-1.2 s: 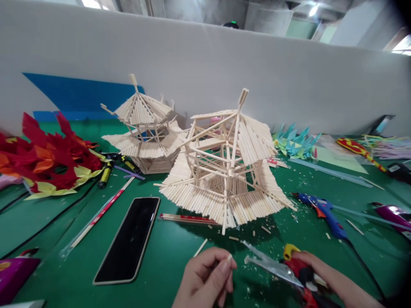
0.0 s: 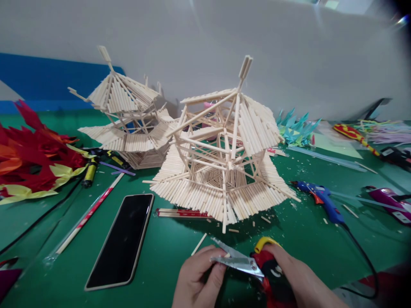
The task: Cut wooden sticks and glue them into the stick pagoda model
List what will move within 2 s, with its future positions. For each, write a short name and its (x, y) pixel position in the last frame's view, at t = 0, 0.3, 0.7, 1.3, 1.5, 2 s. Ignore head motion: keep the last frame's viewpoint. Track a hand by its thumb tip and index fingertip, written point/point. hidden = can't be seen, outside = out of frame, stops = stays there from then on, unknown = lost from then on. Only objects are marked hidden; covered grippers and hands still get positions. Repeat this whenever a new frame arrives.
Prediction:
scissors with red and yellow handles: (261, 269) (262, 274) (262, 275) (259, 267) (260, 270) (275, 253)
short wooden stick: (227, 256) (228, 260) (229, 265) (228, 258) (231, 262) (225, 250)
left hand: (223, 262)/(232, 261) (223, 266)/(233, 274) (229, 269)/(239, 278) (227, 266)/(238, 272) (232, 266)/(240, 283) (228, 251)/(234, 263)
right hand: (265, 293)/(256, 266) (263, 294)/(258, 269) (262, 293)/(257, 271) (259, 286)/(259, 265) (258, 289)/(259, 268) (272, 271)/(272, 259)

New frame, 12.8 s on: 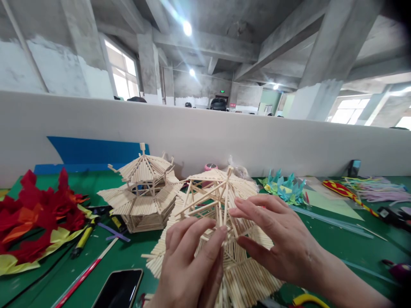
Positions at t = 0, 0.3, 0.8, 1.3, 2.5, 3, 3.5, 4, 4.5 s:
short wooden stick: (225, 217) (225, 214) (225, 213) stops
left hand: (209, 251)/(226, 234) (211, 244)/(230, 227) (212, 244)/(232, 226) (209, 233)/(230, 216) (209, 232)/(230, 223) stops
right hand: (244, 234)/(234, 204) (241, 233)/(232, 203) (241, 233)/(233, 203) (242, 242)/(246, 209) (240, 234)/(244, 204) stops

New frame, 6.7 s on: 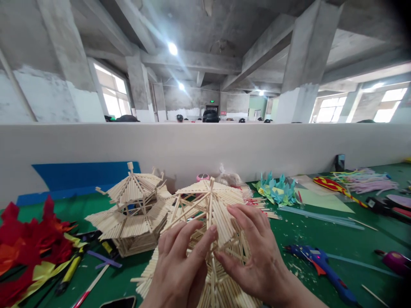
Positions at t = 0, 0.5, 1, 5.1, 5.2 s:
right hand: (223, 249)/(229, 211) (268, 264)/(268, 237) (236, 258)/(240, 228) (258, 301)/(248, 296) (259, 299)/(247, 298)

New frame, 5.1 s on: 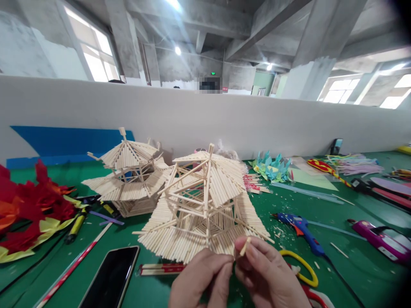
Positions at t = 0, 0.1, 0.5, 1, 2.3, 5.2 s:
scissors with red and yellow handles: (294, 276) (294, 276) (294, 276) (281, 268) outside hidden
short wooden stick: (245, 247) (246, 248) (245, 267) hidden (226, 303) (210, 224)
right hand: (247, 248)/(238, 245) (248, 246)/(236, 246) (247, 262)/(234, 269) (309, 280)/(298, 263) outside (215, 248)/(210, 219)

